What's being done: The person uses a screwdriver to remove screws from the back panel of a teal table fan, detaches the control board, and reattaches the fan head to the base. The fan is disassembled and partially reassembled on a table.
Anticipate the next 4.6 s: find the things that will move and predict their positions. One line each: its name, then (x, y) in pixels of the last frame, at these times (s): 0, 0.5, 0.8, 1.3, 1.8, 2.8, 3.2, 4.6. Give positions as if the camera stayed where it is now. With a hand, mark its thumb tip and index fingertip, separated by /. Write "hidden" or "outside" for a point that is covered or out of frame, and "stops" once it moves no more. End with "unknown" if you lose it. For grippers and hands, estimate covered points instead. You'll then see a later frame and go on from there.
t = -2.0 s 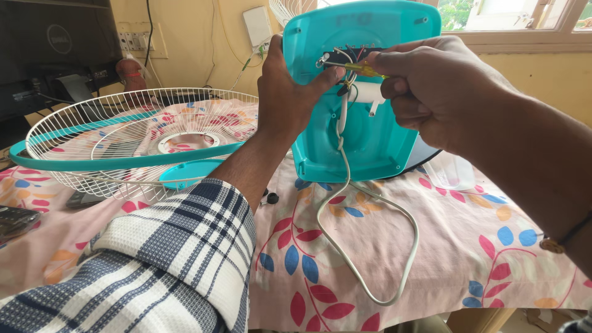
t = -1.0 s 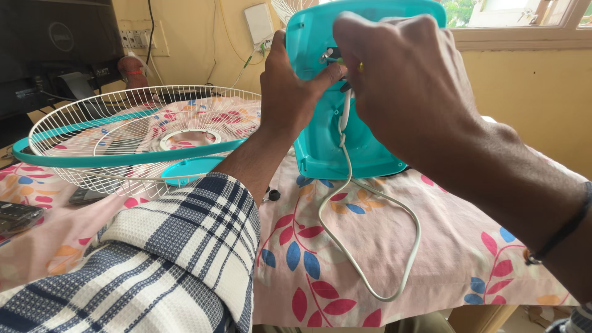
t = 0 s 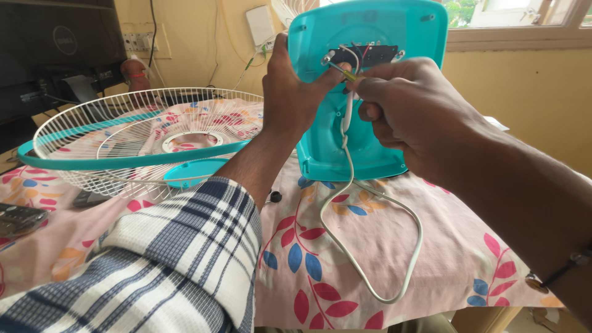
yellow screwdriver: (352, 79) (357, 82) (359, 74) (362, 85) (357, 64) (361, 66) (370, 56) (364, 55)
right hand: (358, 86)/(352, 99) (365, 93)/(347, 67) (363, 90)/(354, 75) (370, 73)/(343, 89) (370, 72)/(359, 63) (362, 64)/(370, 53) (359, 59)/(362, 60) (365, 61)/(363, 46)

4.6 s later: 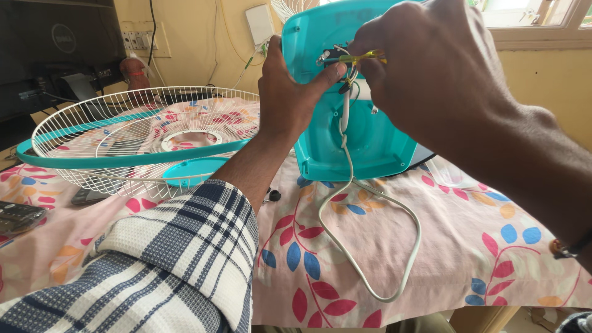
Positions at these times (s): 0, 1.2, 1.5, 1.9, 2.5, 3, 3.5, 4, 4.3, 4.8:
yellow screwdriver: (364, 56) (368, 62) (366, 61) (369, 71) (374, 60) (368, 80) (370, 56) (385, 76) (420, 90) (390, 123)
left hand: (343, 68)/(308, 45) (346, 69)/(311, 47) (345, 68)/(309, 44) (344, 70)/(307, 45) (343, 69)/(306, 48) (342, 69)/(307, 47) (340, 70)/(305, 45) (338, 72)/(304, 48) (339, 63)/(279, 36) (325, 74)/(315, 60)
right hand: (365, 63)/(362, 48) (361, 69)/(358, 70) (361, 72)/(354, 58) (372, 79)/(370, 61) (380, 70)/(370, 53) (374, 85)/(374, 82) (379, 64)/(375, 52) (395, 90)/(397, 64) (420, 108)/(423, 92) (395, 140)/(394, 128)

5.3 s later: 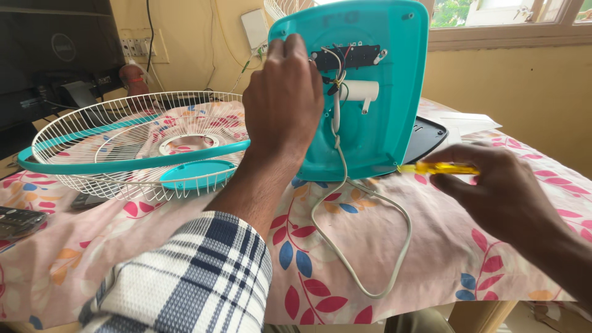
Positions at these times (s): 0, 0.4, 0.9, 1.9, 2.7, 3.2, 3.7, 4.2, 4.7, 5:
yellow screwdriver: (427, 168) (436, 184) (402, 188) stops
left hand: (310, 58)/(296, 56) (311, 58)/(295, 65) (317, 68)/(295, 89) (283, 85)/(275, 47) (280, 50)/(282, 48) stops
right hand: (428, 178)/(428, 162) (446, 199)/(440, 183) (394, 132)/(390, 125) (312, 62)/(320, 65) (305, 56)/(322, 65) (312, 62)/(317, 58) (314, 67)/(322, 52) (305, 58)/(318, 70) (311, 65)/(319, 67) (309, 66)/(319, 66)

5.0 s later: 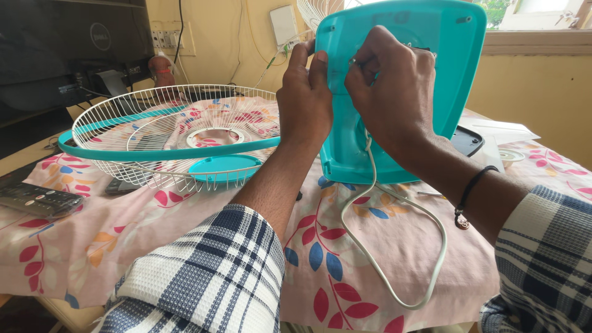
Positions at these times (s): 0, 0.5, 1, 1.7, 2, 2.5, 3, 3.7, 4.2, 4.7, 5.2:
yellow screwdriver: (440, 195) (440, 195) (440, 195) (440, 195) (440, 195) (440, 195) (440, 195) (440, 195) (489, 201) (506, 141) (511, 101)
small silver screw: (354, 61) (418, 99) (481, 137) (514, 158) (510, 166) (458, 177) (454, 186) (448, 187) stops
left hand: (322, 51)/(321, 44) (318, 59)/(315, 44) (317, 84)/(305, 47) (374, 108)/(376, 75) (366, 126)/(366, 95) (363, 134)/(368, 106) (366, 135)/(372, 110) (362, 112)/(362, 88) (360, 85)/(361, 54) (399, 48)/outside (402, 68)/(361, 28)
right hand: (352, 63)/(362, 64) (403, 89)/(403, 107) (477, 144)/(474, 143) (510, 161)/(501, 161) (498, 171)/(496, 171) (454, 181)/(457, 176) (450, 187)/(446, 180) (474, 170)/(465, 161) (484, 204)/(480, 190) (482, 157)/(481, 147) (477, 99)/(468, 99)

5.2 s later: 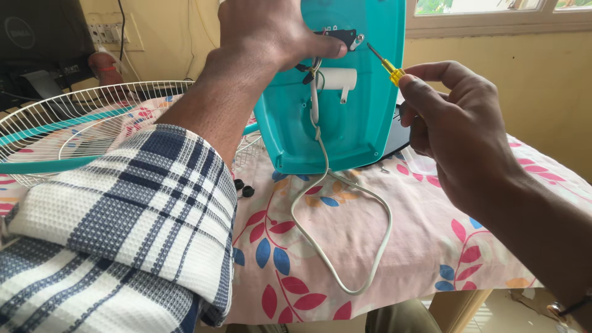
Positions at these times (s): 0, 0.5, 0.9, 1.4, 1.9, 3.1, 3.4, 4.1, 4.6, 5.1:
yellow screwdriver: (397, 76) (392, 70) (395, 73) (391, 63) (404, 56) (397, 51) (395, 49) (392, 58) (388, 43) (395, 53)
left hand: (342, 54)/(299, 14) (353, 45)/(307, 23) (352, 50)/(304, 12) (353, 49)/(303, 20) (350, 46)/(306, 27) (346, 49)/(307, 23) (345, 53)/(303, 22) (347, 42)/(310, 27) (345, 43)/(310, 25) (345, 47)/(305, 25)
right hand: (405, 81)/(400, 81) (400, 73)/(387, 75) (399, 77)/(386, 79) (396, 69)/(391, 53) (394, 55)/(388, 39) (389, 49)/(382, 38) (395, 59)/(387, 53) (402, 42)/(398, 55) (392, 40)/(395, 31) (389, 58)/(397, 43)

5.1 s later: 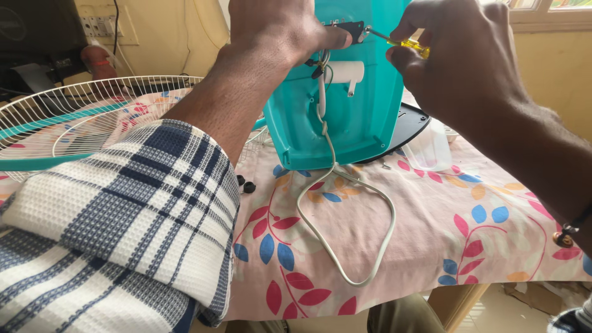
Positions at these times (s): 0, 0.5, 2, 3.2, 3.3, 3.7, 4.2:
yellow screwdriver: (403, 43) (404, 41) (405, 35) (389, 37) (388, 36) (390, 50) (405, 64)
right hand: (391, 53)/(400, 37) (393, 53)/(395, 39) (395, 50)/(390, 34) (403, 58)/(391, 47) (408, 62)/(397, 56) (391, 54)/(390, 53) (413, 51)/(392, 61)

